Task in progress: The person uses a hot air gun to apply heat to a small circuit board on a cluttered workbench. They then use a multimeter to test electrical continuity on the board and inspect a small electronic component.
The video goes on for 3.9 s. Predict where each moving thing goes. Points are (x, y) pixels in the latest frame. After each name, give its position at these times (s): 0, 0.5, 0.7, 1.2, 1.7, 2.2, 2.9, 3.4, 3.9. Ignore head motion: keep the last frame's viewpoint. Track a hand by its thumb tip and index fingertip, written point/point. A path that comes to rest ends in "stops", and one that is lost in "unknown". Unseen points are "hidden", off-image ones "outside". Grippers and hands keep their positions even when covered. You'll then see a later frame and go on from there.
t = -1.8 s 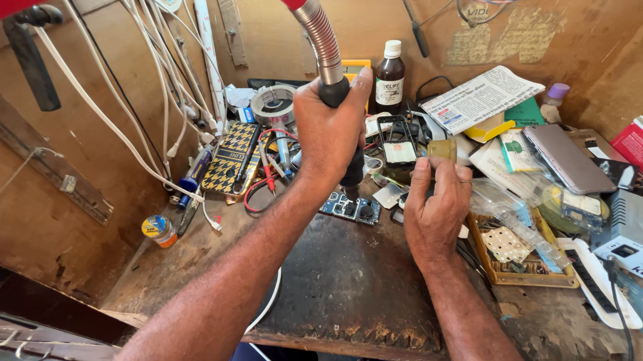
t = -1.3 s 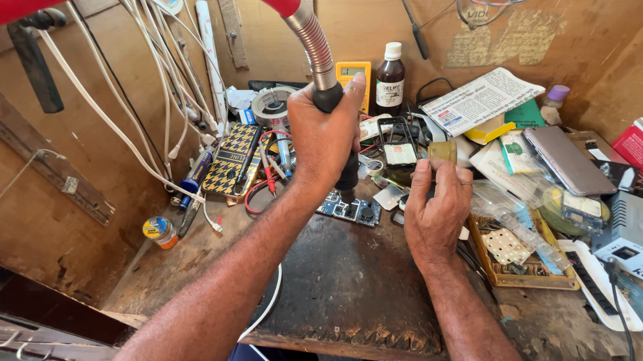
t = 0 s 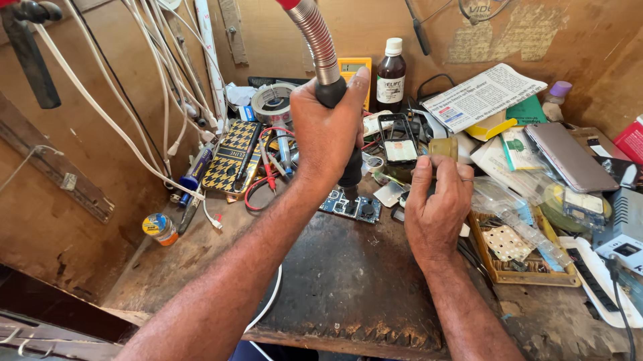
hot air gun with red hose: (341, 138) (338, 139) (337, 142) (335, 137) (327, 146) (314, 157) hidden (457, 228) (328, 265)
left hand: (364, 73)/(358, 110) (360, 70)/(352, 106) (360, 74)/(354, 110) (358, 69)/(352, 104) (356, 78)/(349, 118) (345, 94)/(339, 132) (408, 216)/(402, 179) (435, 302)/(402, 238) outside/(298, 293)
right hand: (421, 160)/(426, 165) (421, 161)/(426, 165) (421, 161)/(425, 165) (420, 161)/(426, 166) (422, 162)/(427, 165) (425, 166)/(429, 170) (448, 238)/(410, 248) (426, 233)/(416, 244) (310, 320)/(301, 299)

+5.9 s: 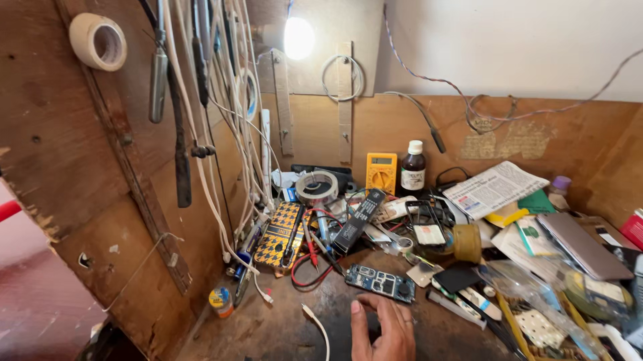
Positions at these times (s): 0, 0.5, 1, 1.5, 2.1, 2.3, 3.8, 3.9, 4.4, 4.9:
small blue circuit board: (380, 283) (380, 283) (371, 262) (362, 255) (360, 267) stops
red multimeter probe: (310, 247) (310, 247) (310, 247) (310, 247) (310, 247) (310, 247) (310, 247) (310, 247) (308, 224) (306, 206)
right hand: (359, 307)/(363, 303) (405, 289)/(412, 286) (396, 295)/(403, 291) (395, 297)/(402, 292) (399, 283)/(405, 282) (397, 288)/(402, 286) (391, 299)/(397, 296) (392, 300)/(397, 296) (395, 294)/(401, 291) (386, 297)/(394, 298)

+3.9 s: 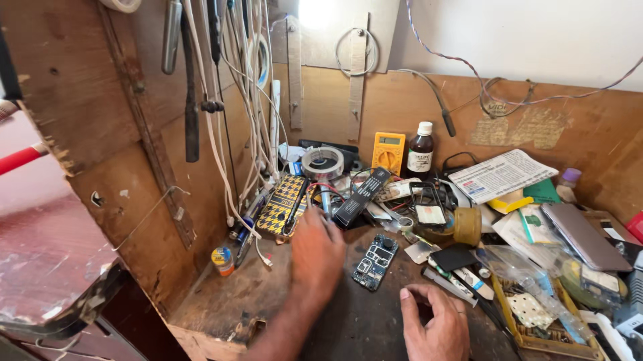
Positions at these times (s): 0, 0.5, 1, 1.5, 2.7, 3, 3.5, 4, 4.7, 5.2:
small blue circuit board: (376, 263) (376, 263) (376, 263) (376, 263) (376, 263) (370, 255) (359, 241) (351, 242) stops
red multimeter probe: (309, 203) (318, 196) (325, 191) (308, 189) (312, 196) (303, 198) (295, 199) (299, 197) (319, 185) (313, 215)
black multimeter probe: hidden hidden hidden (335, 221) (333, 228) (330, 229) (325, 227) (334, 226) (398, 211) (393, 222)
long black power supply with white label: (361, 198) (361, 198) (361, 198) (377, 195) (493, 209) stops
left hand: (335, 223)/(323, 216) (330, 206)/(315, 190) (326, 186)/(322, 192) (326, 214)/(325, 216) (326, 212)/(325, 217) (319, 211)/(321, 216) (316, 211)/(319, 215) (324, 212)/(326, 217) (335, 202)/(338, 212) (336, 204)/(333, 213)
right hand: (405, 295)/(411, 291) (409, 289)/(414, 286) (399, 290)/(407, 292) (371, 217)/(395, 219) (481, 219)/(516, 213) (395, 265)/(386, 236) (374, 266)/(379, 230) (374, 229)/(389, 223) (393, 216)/(396, 221) (389, 228)/(394, 230)

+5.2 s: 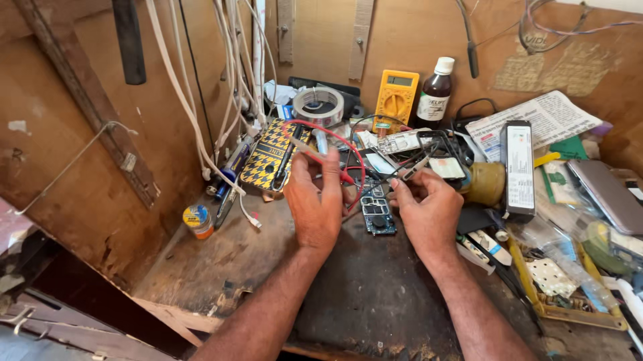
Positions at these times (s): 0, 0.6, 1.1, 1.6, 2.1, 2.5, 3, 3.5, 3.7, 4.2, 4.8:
red multimeter probe: (321, 160) (344, 177) (313, 168) (379, 181) (315, 155) (315, 158) (333, 166) (341, 165) (329, 162) (334, 162) (342, 160)
black multimeter probe: (407, 175) (417, 168) (399, 160) (446, 153) (404, 159) (397, 168) (407, 175) (394, 172) (401, 171) (402, 172) (408, 176)
left hand: (334, 152)/(329, 163) (357, 169)/(354, 171) (307, 138)/(324, 156) (386, 173)/(394, 185) (322, 146)/(321, 154) (330, 158)/(326, 161) (348, 164)/(344, 161) (352, 172)/(344, 163) (342, 169)/(332, 163) (344, 167)/(336, 163) (357, 164)/(352, 161)
right hand: (394, 182)/(400, 185) (400, 172)/(404, 175) (391, 173)/(394, 169) (434, 162)/(422, 153) (398, 174)/(397, 168) (386, 184)/(390, 176) (389, 185)/(391, 176) (388, 177)/(390, 167) (387, 178)/(392, 170) (389, 180)/(393, 175) (394, 178)/(396, 176)

